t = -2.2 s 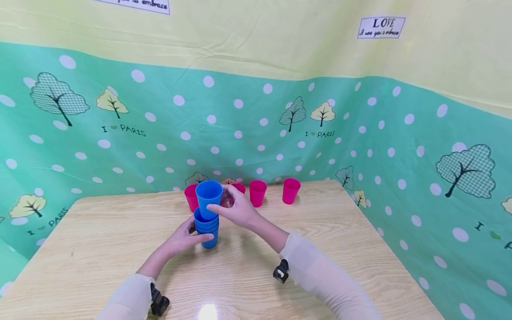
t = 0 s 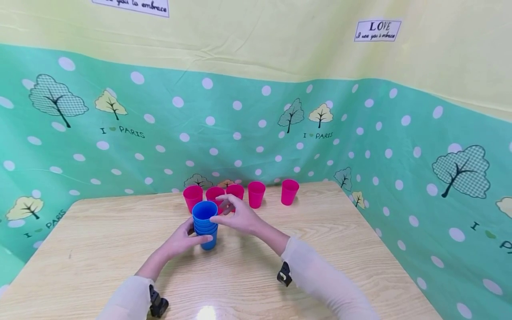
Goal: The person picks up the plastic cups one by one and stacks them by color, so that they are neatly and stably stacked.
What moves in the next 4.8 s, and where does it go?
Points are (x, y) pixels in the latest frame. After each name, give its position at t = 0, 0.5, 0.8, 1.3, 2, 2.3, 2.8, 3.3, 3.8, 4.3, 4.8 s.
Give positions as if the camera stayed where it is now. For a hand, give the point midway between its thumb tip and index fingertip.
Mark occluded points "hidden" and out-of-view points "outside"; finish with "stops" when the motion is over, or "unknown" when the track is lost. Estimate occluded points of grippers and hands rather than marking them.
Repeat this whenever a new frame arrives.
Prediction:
right hand: (210, 210) (228, 201) (242, 195) (260, 189) (285, 182) (293, 182) (295, 190) stops

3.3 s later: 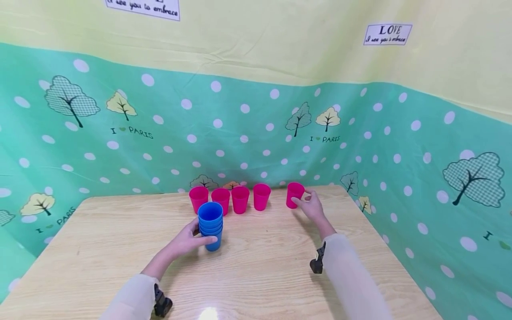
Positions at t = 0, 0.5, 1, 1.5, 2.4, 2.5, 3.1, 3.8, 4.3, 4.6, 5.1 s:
pink plastic cup: (294, 196) (294, 195) (294, 194) (294, 194) (294, 199) (294, 200) (289, 209) (275, 217) (267, 222) (264, 226) (264, 226)
right hand: (298, 195) (296, 195) (295, 194) (296, 194) (296, 197) (295, 198) (289, 208) (276, 216) (269, 221) (265, 225) (261, 229)

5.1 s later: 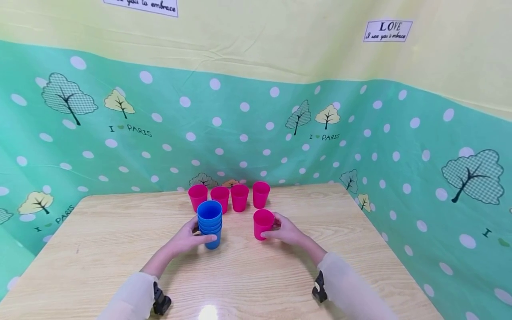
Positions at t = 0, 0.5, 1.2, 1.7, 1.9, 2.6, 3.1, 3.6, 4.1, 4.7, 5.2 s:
pink plastic cup: (198, 196) (198, 196) (198, 196) (198, 196) (199, 195) (196, 195) (198, 180) (209, 169) (228, 170) (250, 181) (261, 192)
left hand: (208, 226) (196, 223) (183, 200) (188, 192) (191, 192) (190, 190) (192, 172) (204, 160) (224, 161) (248, 174) (259, 186)

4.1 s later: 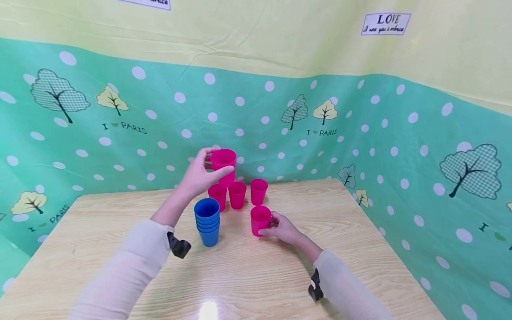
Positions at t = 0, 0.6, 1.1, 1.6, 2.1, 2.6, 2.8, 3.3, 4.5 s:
pink plastic cup: (224, 167) (246, 179) (258, 189) (261, 198) (260, 206) (260, 213) stops
left hand: (220, 159) (244, 171) (256, 183) (259, 195) (258, 203) (257, 212) (257, 214) (257, 207) (224, 165)

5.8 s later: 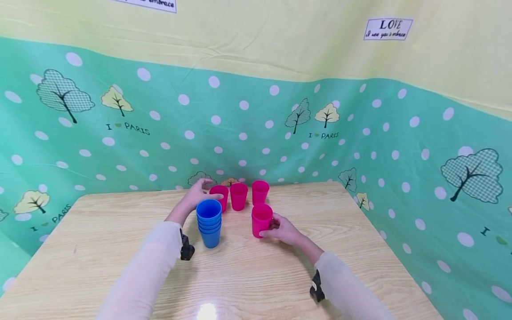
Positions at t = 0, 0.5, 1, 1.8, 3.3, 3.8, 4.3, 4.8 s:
pink plastic cup: (220, 196) (219, 196) (219, 196) (211, 185) (234, 173) (247, 182) (257, 190) (260, 194)
left hand: (212, 189) (214, 191) (214, 193) (206, 180) (230, 166) (245, 174) (254, 185) (258, 191)

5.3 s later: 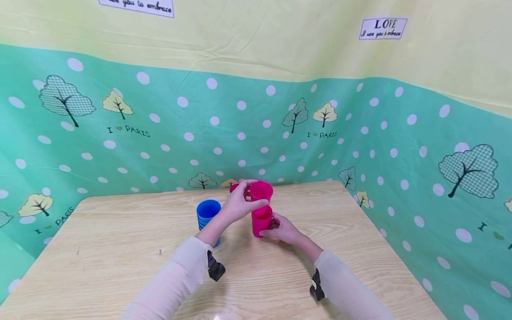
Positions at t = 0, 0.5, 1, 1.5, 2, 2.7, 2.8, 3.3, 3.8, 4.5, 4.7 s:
pink plastic cup: (261, 195) (262, 201) (262, 207) stops
left hand: (259, 192) (260, 197) (260, 203) (259, 207) (259, 210) (256, 204) (255, 201) (246, 193) (240, 193) (237, 193) (234, 193)

